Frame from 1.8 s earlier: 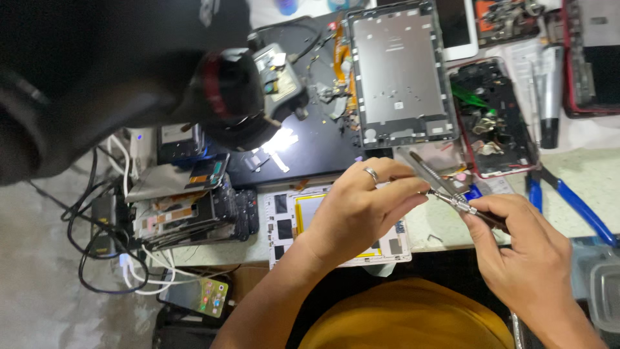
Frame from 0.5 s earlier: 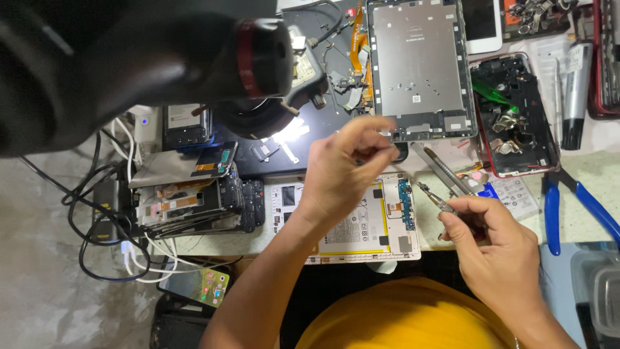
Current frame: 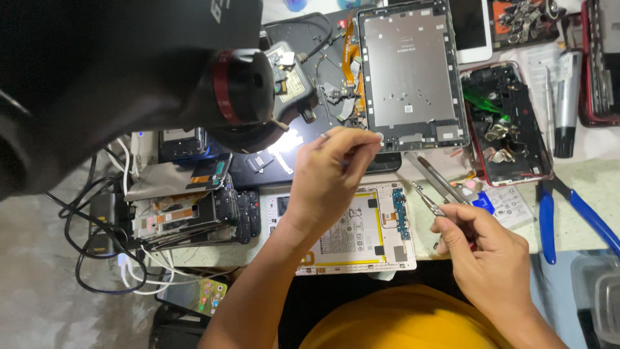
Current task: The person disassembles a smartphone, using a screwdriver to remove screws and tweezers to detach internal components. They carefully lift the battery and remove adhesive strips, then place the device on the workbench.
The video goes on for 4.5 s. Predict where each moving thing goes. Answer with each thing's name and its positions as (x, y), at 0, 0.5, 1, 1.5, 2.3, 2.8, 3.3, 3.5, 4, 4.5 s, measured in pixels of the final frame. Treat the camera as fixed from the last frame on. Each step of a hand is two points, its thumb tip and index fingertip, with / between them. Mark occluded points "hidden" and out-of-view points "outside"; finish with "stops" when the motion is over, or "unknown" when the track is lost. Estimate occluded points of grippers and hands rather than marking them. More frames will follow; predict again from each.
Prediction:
red-capped precision screwdriver: (442, 215) (438, 216) (448, 214) (462, 212) (437, 218) (451, 218) (416, 217) (418, 210) (452, 204) (445, 228)
left hand: (376, 148)/(375, 141) (340, 155)/(340, 149) (338, 166)/(344, 152) (403, 202)/(399, 183) (401, 203)/(402, 187) (372, 233)/(368, 228) (389, 259)/(381, 231) (387, 261)/(378, 231) (388, 257)/(379, 231) (396, 230)/(389, 228)
right hand: (443, 223)/(443, 211) (432, 219)/(443, 207) (444, 216)/(454, 204) (460, 215)/(470, 203) (442, 231)/(436, 210) (470, 235)/(458, 211) (404, 224)/(403, 208) (400, 222)/(406, 214) (430, 216)/(427, 210) (432, 236)/(430, 221)

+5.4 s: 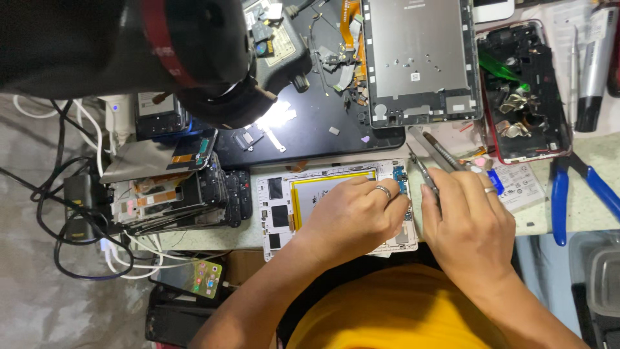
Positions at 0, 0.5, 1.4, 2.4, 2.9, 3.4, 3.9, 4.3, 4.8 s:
red-capped precision screwdriver: (428, 180) (428, 178) hidden hidden hidden hidden (436, 194) stops
flat metal pry tool: (431, 149) (431, 149) (431, 149) (431, 149) (431, 149) (431, 149) (431, 149) (431, 149) (464, 182)
metal craft knife: (448, 156) (448, 156) (448, 156) (448, 156) (448, 156) (448, 156) (448, 156) (448, 156) (480, 194)
left hand: (393, 213)/(388, 212) (395, 214)/(385, 211) (387, 228)/(389, 223) (393, 230)/(387, 226) (393, 228)/(389, 222) (390, 228)/(384, 226) (389, 228)/(383, 222) (393, 227)/(392, 220) (392, 227)/(394, 219)
right hand: (428, 190)/(434, 173) (431, 191)/(437, 173) (405, 215)/(405, 201) (416, 214)/(415, 199) (417, 212)/(409, 201) (417, 218)/(415, 205) (450, 208)/(447, 186) (468, 211)/(477, 200) (481, 214)/(497, 209)

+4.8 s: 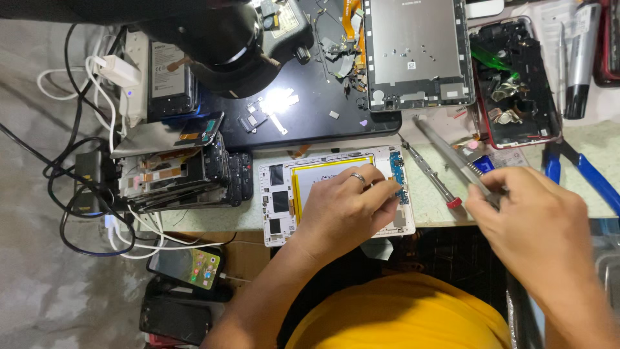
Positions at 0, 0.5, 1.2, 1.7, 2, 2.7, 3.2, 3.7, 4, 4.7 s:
flat metal pry tool: (457, 163) (492, 212) (458, 216) (471, 224) (481, 214) (472, 218) (467, 241) (465, 250) (462, 247) (463, 242)
left hand: (390, 201)/(392, 192) (384, 197)/(384, 194) (385, 203)/(380, 201) (385, 201)/(379, 201) (385, 204)/(381, 203) (385, 204)/(378, 205) (384, 203)/(379, 205) (392, 197)/(395, 178) (389, 198)/(386, 186) (395, 193)/(389, 179)
right hand: (474, 190)/(488, 185) (448, 220)/(454, 209) (429, 215)/(441, 208) (434, 216)/(438, 213) (434, 214)/(436, 210) (430, 211)/(433, 207) (429, 222)/(432, 218) (425, 222)/(429, 220) (425, 219)/(430, 218) (427, 211)/(435, 206)

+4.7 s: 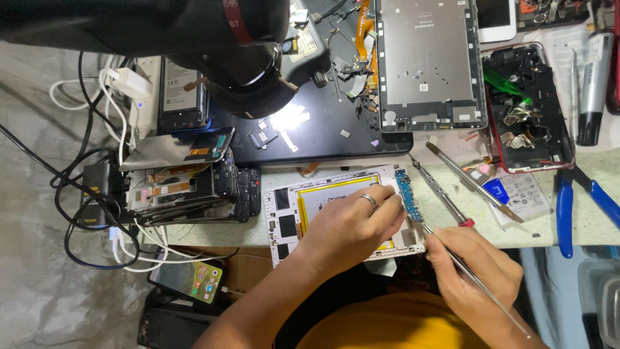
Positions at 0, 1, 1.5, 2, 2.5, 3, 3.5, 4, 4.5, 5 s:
small blue circuit board: (408, 195) (394, 165) (406, 159) (406, 164) (415, 162) (419, 165) (413, 166) (412, 173) (404, 177) (433, 147)
flat metal pry tool: (475, 278) (489, 178) (464, 163) hidden hidden hidden hidden hidden (450, 175) (450, 175)
left hand: (401, 216)/(394, 202) (374, 164)/(380, 164) (377, 156)/(394, 161) (383, 163)/(400, 155) (387, 168)/(402, 167) (386, 168)/(402, 172) (371, 162)/(394, 177) (374, 163)/(392, 178) (387, 177)/(391, 179) (406, 187)/(407, 176)
right hand: (432, 235)/(440, 230) (478, 203)/(487, 169) (479, 200)/(488, 178) (438, 172)/(437, 158) (441, 170)/(454, 157) (441, 174)/(456, 154) (437, 180)/(451, 159) (432, 188)/(444, 169) (422, 198)/(435, 184) (439, 168)/(455, 153)

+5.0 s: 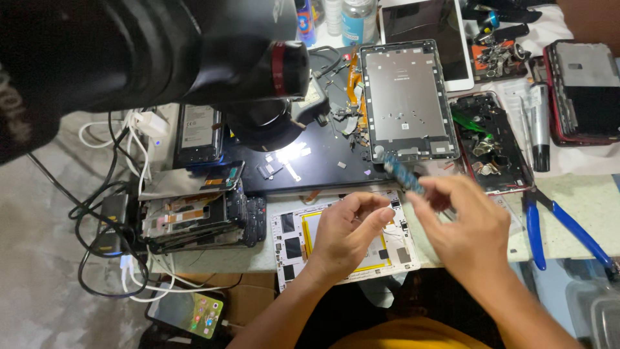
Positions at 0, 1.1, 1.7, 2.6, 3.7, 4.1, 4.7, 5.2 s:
opened white tablet with yellow-edged battery: (344, 240) (344, 240) (341, 244) (359, 264) (358, 263) (353, 266) (355, 266) (374, 262)
small blue circuit board: (404, 176) (322, 126) stops
left hand: (387, 213)/(386, 205) (282, 239)/(283, 233) (295, 279)/(308, 276) (337, 285)/(344, 282) (334, 278)/(345, 282) (326, 276)/(338, 278) (326, 278)/(338, 280) outside/(392, 347)
right hand: (411, 195)/(422, 181) (413, 241)/(414, 230) (393, 287)/(384, 271) (409, 257)/(406, 242) (404, 303)/(399, 279) (399, 311)/(398, 295) (406, 307)/(401, 295) (442, 261)/(448, 224)

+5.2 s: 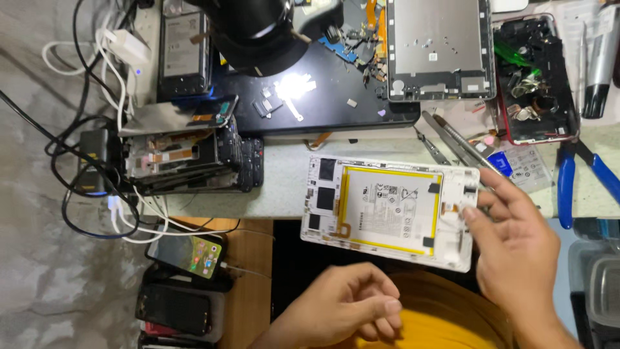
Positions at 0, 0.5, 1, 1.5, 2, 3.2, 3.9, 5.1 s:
left hand: (399, 301)/(400, 297) (406, 180)/(398, 171) (406, 182)/(398, 172) (402, 181)/(398, 173) (404, 177)/(397, 174) (402, 181)/(394, 175) stops
right hand: (468, 215)/(481, 174) (449, 176)/(449, 143) (448, 172)/(448, 146) stops

